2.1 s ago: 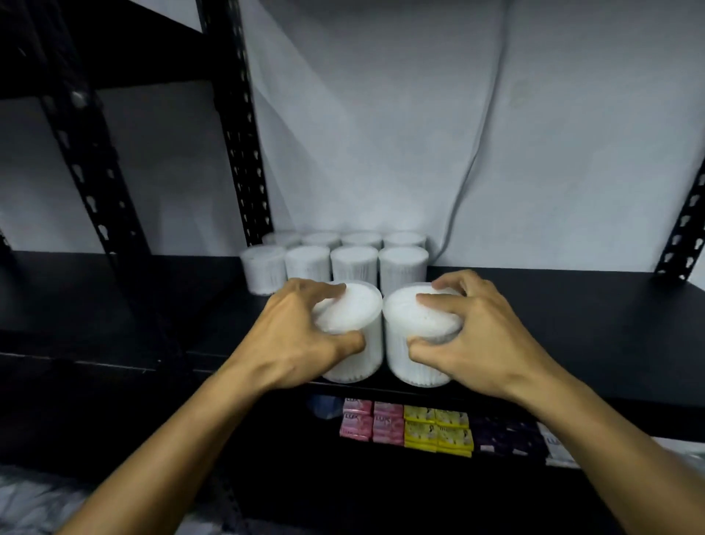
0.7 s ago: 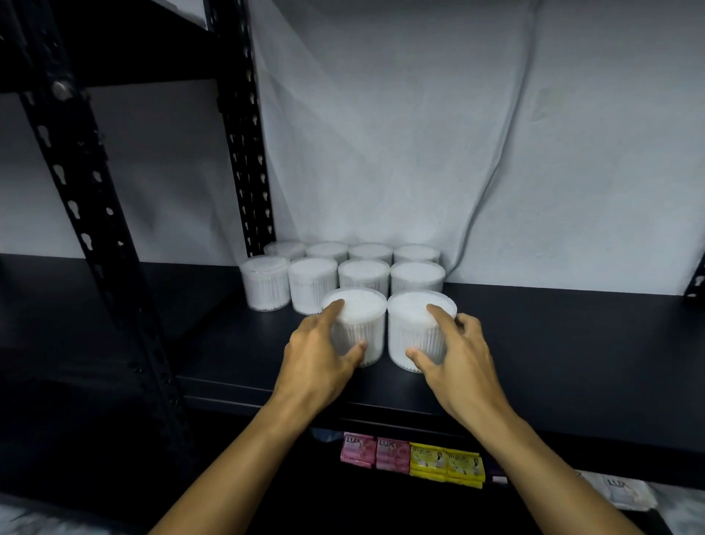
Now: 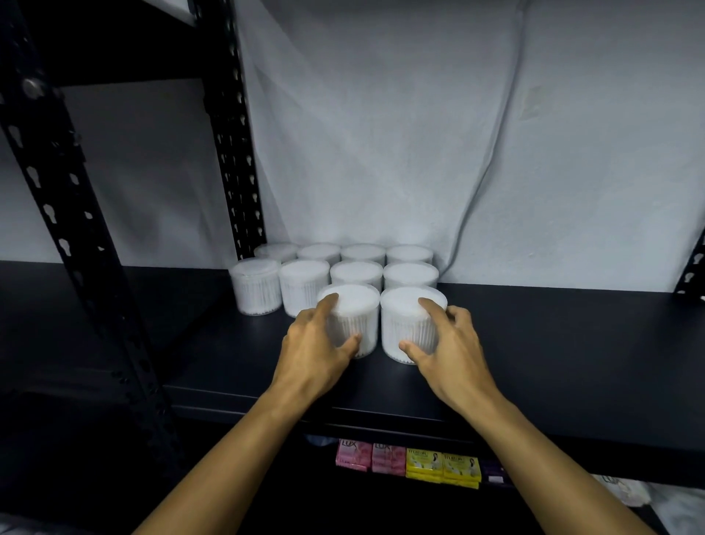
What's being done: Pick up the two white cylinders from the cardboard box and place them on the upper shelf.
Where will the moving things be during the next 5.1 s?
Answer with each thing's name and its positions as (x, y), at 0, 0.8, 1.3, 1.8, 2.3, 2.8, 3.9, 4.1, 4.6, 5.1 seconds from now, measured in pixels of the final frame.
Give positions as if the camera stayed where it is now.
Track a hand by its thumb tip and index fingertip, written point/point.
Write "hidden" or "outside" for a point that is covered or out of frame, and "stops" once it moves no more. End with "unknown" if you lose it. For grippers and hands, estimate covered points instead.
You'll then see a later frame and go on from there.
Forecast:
white cotton bud tub: hidden outside outside outside outside outside (250, 465) (224, 415) (209, 353) (208, 355)
white cotton bud tub: hidden outside outside outside outside outside (352, 454) (328, 409) (283, 362) (285, 354)
left hand: (359, 332)/(332, 289) (358, 435)/(349, 392) outside outside outside outside (264, 506)/(260, 386) (237, 442)/(234, 341) (228, 364)/(206, 309) (223, 365)/(185, 305)
right hand: (403, 341)/(420, 295) (425, 414)/(430, 381) outside outside outside outside (333, 525)/(332, 421) (303, 458)/(307, 369) (256, 376)/(281, 325) (267, 371)/(294, 312)

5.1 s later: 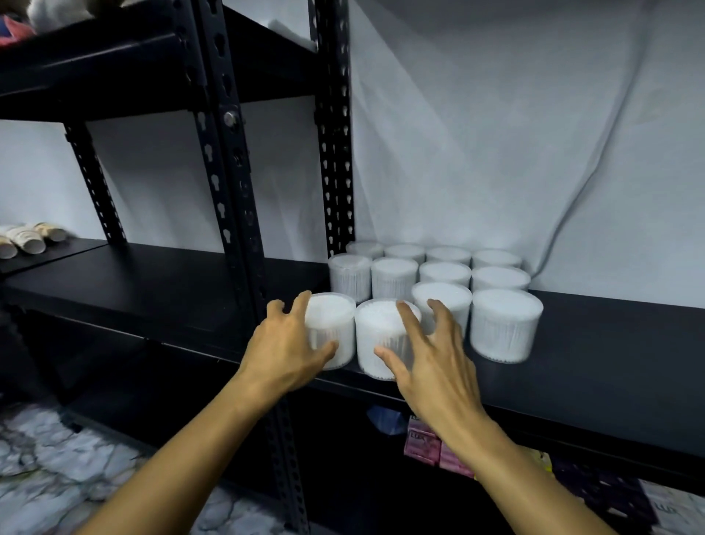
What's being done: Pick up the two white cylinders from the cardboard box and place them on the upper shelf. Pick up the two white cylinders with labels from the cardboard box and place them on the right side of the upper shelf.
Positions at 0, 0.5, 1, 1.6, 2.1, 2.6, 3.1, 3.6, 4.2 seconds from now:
white cotton bud tub: (445, 309) (445, 309) (445, 309) (445, 309) (445, 309) (450, 313) (458, 317) (525, 352) (527, 352)
white cotton bud tub: (506, 324) (506, 324) (506, 324) (506, 324) (506, 324) (497, 323) (500, 327) (578, 364) (580, 365)
white cotton bud tub: (329, 330) (323, 315) (331, 300) stops
white cotton bud tub: (386, 338) (378, 322) (380, 309) stops
left hand: (340, 340)/(309, 287) (329, 323)/(308, 294) (335, 307)/(317, 282) (336, 304)/(319, 279) (329, 296)/(320, 267) (455, 318)/(440, 274) (470, 317)/(461, 307) (521, 354)/(534, 326) (562, 346)/(493, 272)
right hand: (378, 348)/(400, 301) (374, 345)/(387, 307) (381, 344)/(390, 304) (386, 344)/(395, 295) (394, 344)/(401, 294) (500, 329)/(507, 297) (495, 330)/(509, 307) (601, 375)/(604, 348) (593, 357)/(633, 304)

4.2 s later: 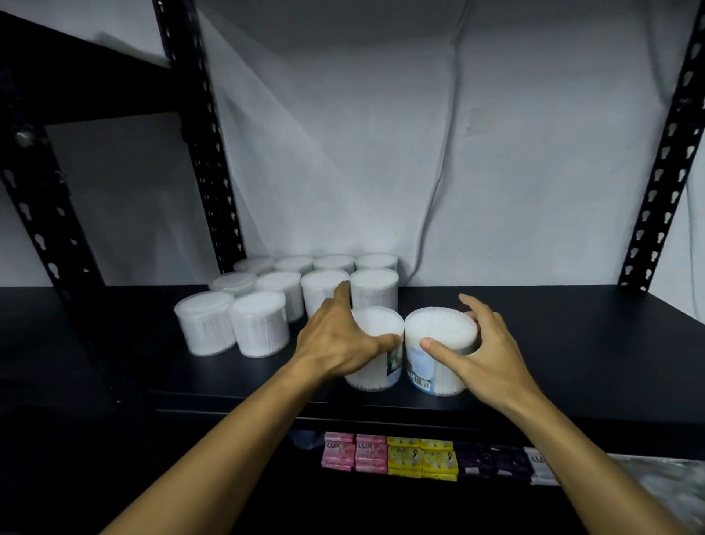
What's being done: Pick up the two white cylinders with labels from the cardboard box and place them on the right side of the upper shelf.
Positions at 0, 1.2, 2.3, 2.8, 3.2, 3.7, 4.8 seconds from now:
white cotton bud tub: (374, 349) (377, 348) (381, 349) (382, 349) (382, 349) (384, 349) (476, 323)
white cotton bud tub: (438, 351) (445, 350) (450, 353) (451, 349) (450, 350) (452, 350) (541, 327)
left hand: (401, 338)/(348, 278) (384, 337)/(357, 276) (391, 346)/(347, 298) (389, 344)/(367, 317) (387, 342)/(367, 314) (382, 365)/(358, 313) (479, 330)/(465, 301)
right hand: (424, 344)/(457, 292) (447, 340)/(456, 285) (449, 350)/(474, 300) (456, 341)/(465, 303) (456, 342)/(467, 305) (459, 368)/(488, 310) (551, 336)/(556, 302)

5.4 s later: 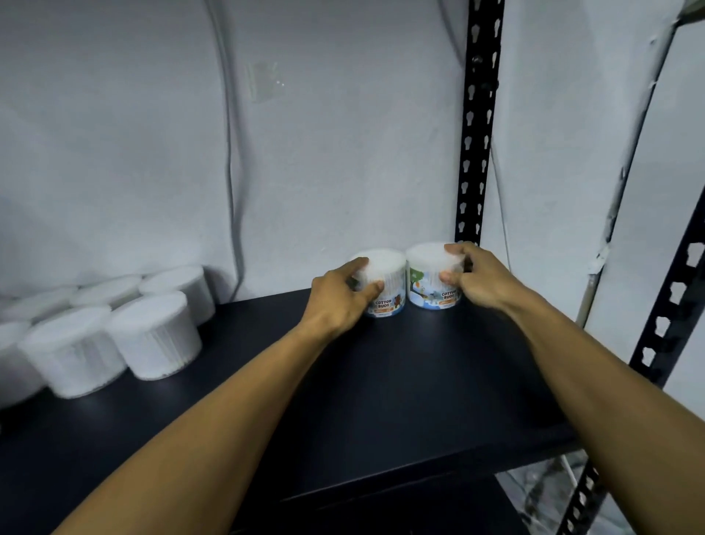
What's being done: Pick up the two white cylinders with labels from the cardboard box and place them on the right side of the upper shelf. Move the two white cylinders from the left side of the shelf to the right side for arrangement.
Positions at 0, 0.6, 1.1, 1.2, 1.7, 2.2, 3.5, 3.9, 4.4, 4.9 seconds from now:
white cotton bud tub: (381, 282) (397, 262) (400, 259) (400, 258) (399, 258) (399, 259) (385, 264) stops
white cotton bud tub: (434, 276) (443, 256) (444, 253) (444, 252) (442, 252) (442, 252) (436, 255) stops
white cotton bud tub: (75, 351) (75, 351) (75, 351) (75, 351) (75, 351) (75, 351) (75, 351) (86, 350) (97, 402) (97, 445)
white cotton bud tub: (155, 334) (155, 334) (155, 334) (155, 334) (155, 334) (155, 334) (155, 334) (151, 337) (182, 384) (210, 415)
left hand: (381, 283)/(365, 260) (398, 261)/(381, 243) (403, 256)/(384, 239) (403, 257)/(384, 239) (402, 257)/(382, 238) (401, 257)/(380, 236) (47, 378)/(22, 314) (55, 368)/(69, 333) (48, 428)/(77, 364) (30, 501)/(45, 378)
right hand: (442, 276)/(445, 250) (453, 253)/(453, 232) (453, 249)/(454, 227) (452, 249)/(454, 227) (451, 249)/(451, 225) (453, 249)/(454, 221) (100, 348)/(115, 291) (116, 348)/(119, 310) (149, 409)/(140, 356) (162, 466)/(163, 387)

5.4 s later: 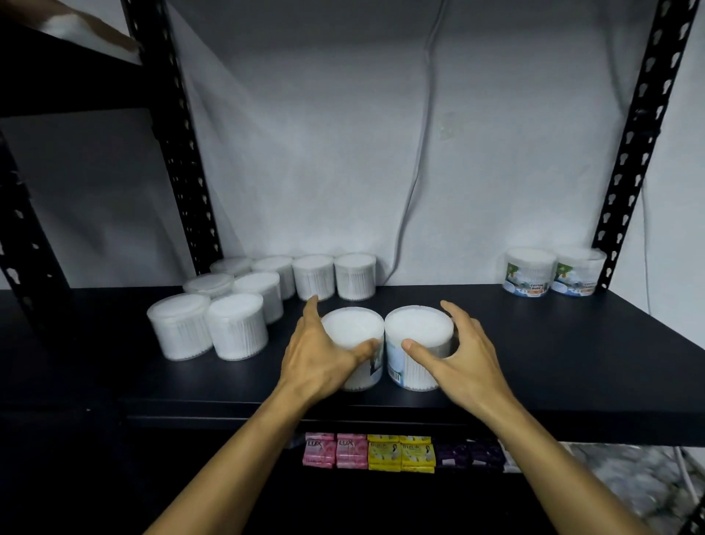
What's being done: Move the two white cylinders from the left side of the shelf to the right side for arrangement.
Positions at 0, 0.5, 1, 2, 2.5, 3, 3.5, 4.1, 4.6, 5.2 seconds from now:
white cotton bud tub: (354, 347) (353, 351) (355, 352) (357, 351) (358, 352) (358, 353) (358, 352) (360, 350) (398, 324) (440, 283)
white cotton bud tub: (418, 347) (420, 350) (419, 350) (424, 351) (425, 350) (425, 350) (425, 350) (425, 348) (454, 323) (484, 285)
left hand: (380, 343)/(316, 290) (372, 341)/(322, 301) (378, 350)/(340, 321) (363, 356)/(345, 319) (376, 347)/(330, 309) (367, 354)/(340, 313) (366, 353)/(342, 310) (359, 364)/(345, 320) (398, 333)/(382, 298) (443, 286)/(426, 264)
right hand: (406, 343)/(439, 298) (423, 344)/(431, 304) (414, 353)/(425, 328) (429, 361)/(433, 326) (428, 357)/(449, 298) (433, 355)/(434, 324) (435, 355)/(434, 324) (426, 361)/(434, 319) (459, 333)/(464, 300) (486, 288)/(492, 266)

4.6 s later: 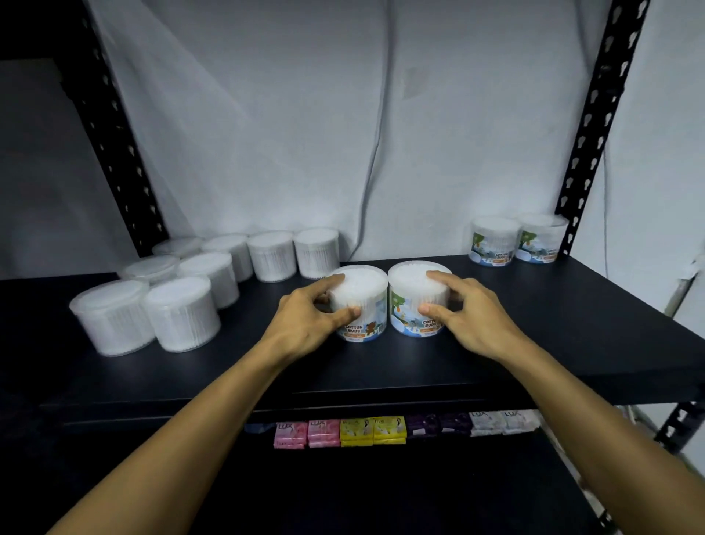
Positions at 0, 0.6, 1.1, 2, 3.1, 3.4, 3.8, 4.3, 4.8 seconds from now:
white cotton bud tub: (359, 302) (405, 256) (410, 247) (409, 245) stops
white cotton bud tub: (419, 298) (450, 255) (452, 246) stops
white cotton bud tub: (272, 256) (272, 256) (272, 256) (272, 256) (272, 256) (276, 257) (291, 281) (308, 320) (310, 329)
white cotton bud tub: (317, 253) (317, 253) (317, 253) (317, 253) (317, 253) (314, 256) (339, 281) (370, 318) (376, 324)
left hand: (358, 312)/(342, 275) (407, 260)/(390, 237) (412, 249)/(395, 228) (412, 245)/(394, 223) (274, 258)/(274, 234) (272, 263)/(275, 243) (281, 283)/(293, 258) (309, 314)/(310, 297) (338, 309)/(269, 259)
right hand: (423, 307)/(428, 273) (452, 259)/(457, 237) (464, 248)/(461, 229) (463, 244)/(456, 224) (306, 256)/(307, 229) (309, 252)/(308, 236) (329, 283)/(335, 261) (362, 322)/(363, 301) (355, 322)/(389, 268)

